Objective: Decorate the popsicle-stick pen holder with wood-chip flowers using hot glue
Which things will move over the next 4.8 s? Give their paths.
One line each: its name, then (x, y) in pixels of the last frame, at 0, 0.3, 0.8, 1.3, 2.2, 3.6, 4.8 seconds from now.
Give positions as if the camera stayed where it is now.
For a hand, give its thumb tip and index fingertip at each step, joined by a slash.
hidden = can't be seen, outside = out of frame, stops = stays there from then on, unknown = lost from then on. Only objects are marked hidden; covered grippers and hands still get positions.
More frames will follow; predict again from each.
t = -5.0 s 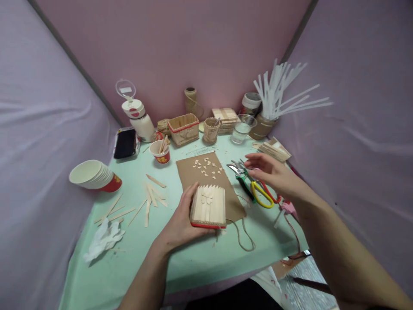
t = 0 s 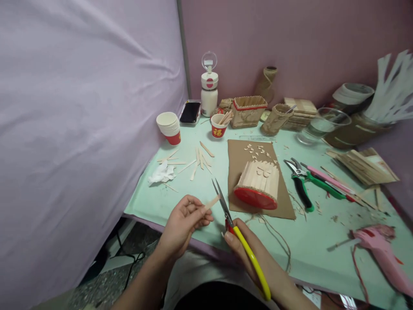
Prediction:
scissors with yellow and red handles: (232, 227) (230, 231) (232, 227) (235, 229) (236, 224) (243, 238) (252, 238)
flat wooden popsicle stick: (209, 205) (208, 205) (210, 209) (212, 207) (214, 207) (216, 217) (221, 219)
left hand: (208, 207)/(201, 204) (213, 210)/(214, 215) (214, 210)/(218, 209) (214, 207)/(220, 207) (216, 207)/(220, 208) (219, 219)/(226, 219) (224, 221)/(232, 222)
right hand: (223, 231)/(231, 240) (220, 238)/(234, 239) (224, 240)/(234, 228) (227, 244)/(237, 233) (226, 232)/(234, 236) (231, 246)/(244, 253) (243, 246)/(257, 259)

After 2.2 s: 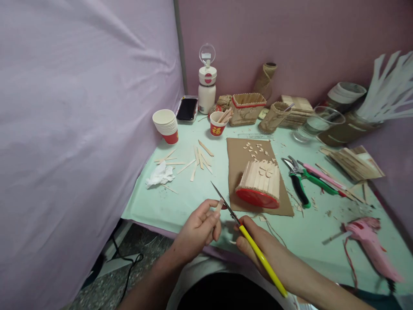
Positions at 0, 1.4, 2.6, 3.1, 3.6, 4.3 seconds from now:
scissors with yellow and red handles: (241, 226) (248, 239) (257, 239) (261, 247) (265, 235) (258, 238)
flat wooden popsicle stick: (217, 210) (220, 220) (225, 222) (224, 226) (226, 209) (229, 217)
left hand: (221, 210)/(224, 210) (225, 222)/(230, 221) (229, 224)/(236, 224) (228, 225)/(232, 232) (228, 209)/(233, 215) (234, 215)/(236, 220)
right hand: (232, 236)/(239, 238) (236, 248)/(249, 254) (249, 248)/(262, 259) (254, 262)/(268, 264) (262, 248)/(262, 252) (252, 251)/(257, 256)

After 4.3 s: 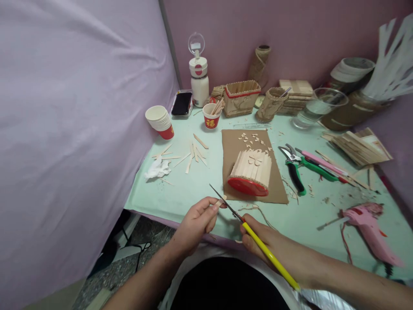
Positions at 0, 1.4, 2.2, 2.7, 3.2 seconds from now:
scissors with yellow and red handles: (243, 223) (237, 223) (238, 221) (235, 213) (216, 202)
flat wooden popsicle stick: (217, 205) (215, 209) (216, 209) (195, 184) (208, 177)
left hand: (220, 203)/(225, 208) (218, 206)/(222, 213) (219, 206)/(223, 213) (196, 183)/(200, 187) (213, 175)/(212, 178)
right hand: (236, 234)/(243, 239) (227, 232)/(237, 246) (229, 230)/(242, 241) (226, 221)/(239, 226) (211, 218)/(219, 209)

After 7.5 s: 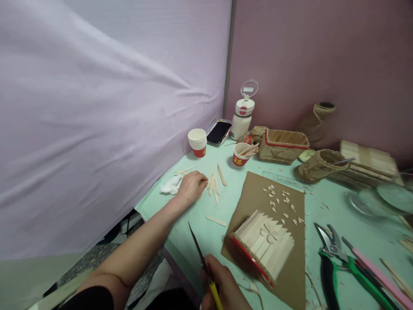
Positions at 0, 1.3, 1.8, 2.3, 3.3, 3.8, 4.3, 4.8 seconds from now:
scissors with yellow and red handles: (210, 279) (213, 281) (214, 279) (223, 260) (222, 281) stops
wooden popsicle stick with pointed tip: (221, 175) (223, 178) (212, 172) (194, 211) (189, 229) (197, 234) (202, 242) (203, 244)
left hand: (206, 181)/(209, 183) (219, 178)/(224, 177) (211, 173)/(214, 167) (200, 210)/(204, 210) (199, 232)/(201, 227) (205, 236)/(205, 233) (208, 245)/(208, 245) (211, 246)/(208, 248)
right hand: (190, 300)/(196, 278) (188, 299)/(200, 281) (188, 304)/(197, 278) (207, 267)/(211, 257) (207, 296)/(214, 288) (207, 303)/(216, 291) (206, 301)/(216, 283) (205, 293)/(216, 294)

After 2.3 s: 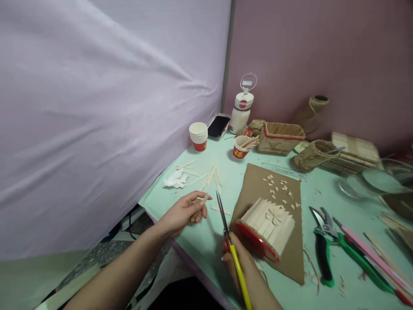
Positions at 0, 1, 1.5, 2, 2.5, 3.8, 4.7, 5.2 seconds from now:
scissors with yellow and red handles: (230, 245) (231, 263) (230, 264) (230, 262) (231, 262) (241, 291) (241, 277) (232, 269)
wooden popsicle stick with pointed tip: (203, 201) (200, 217) (208, 221) (213, 228) (215, 229) (213, 249) (218, 239) (217, 236)
left hand: (208, 199)/(210, 200) (208, 220)/(209, 216) (214, 223)/(213, 221) (218, 231)/(217, 231) (221, 232)/(217, 234) (220, 257)/(217, 258) (222, 243)/(221, 240) (218, 241)/(214, 241)
right hand: (217, 251)/(218, 243) (218, 276)/(224, 269) (218, 283)/(226, 272) (217, 281)/(225, 266) (217, 275)/(226, 274) (229, 301)/(242, 304) (231, 299)/(240, 290) (220, 287)/(233, 284)

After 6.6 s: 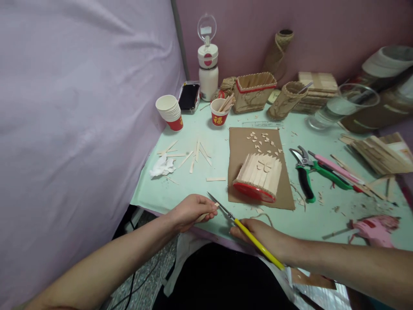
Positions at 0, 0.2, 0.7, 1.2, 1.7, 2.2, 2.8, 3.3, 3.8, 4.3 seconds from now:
scissors with yellow and red handles: (235, 220) (235, 220) (241, 222) (238, 221) (232, 211) (228, 213) (229, 216) (233, 220) (238, 224) (242, 220)
wooden popsicle stick with pointed tip: (214, 206) (208, 198) (196, 166) stops
thin wooden sliver: hidden hidden (169, 137) (170, 140) (210, 188) (210, 193) (211, 198) (214, 198) stops
left hand: (222, 207)/(218, 212) (213, 197)/(210, 201) (170, 137)/(173, 136) (174, 138)/(175, 139) (215, 184)/(212, 182) (214, 190)/(211, 189) (215, 194)/(213, 194) (217, 197)/(216, 196) stops
right hand: (225, 230)/(244, 240) (227, 227)/(244, 239) (236, 231)/(247, 241) (233, 229)/(239, 237) (222, 220)/(228, 221) (223, 229)/(227, 215) (224, 233)/(230, 220) (227, 233)/(232, 226) (233, 232)/(236, 229) (238, 237)/(243, 225)

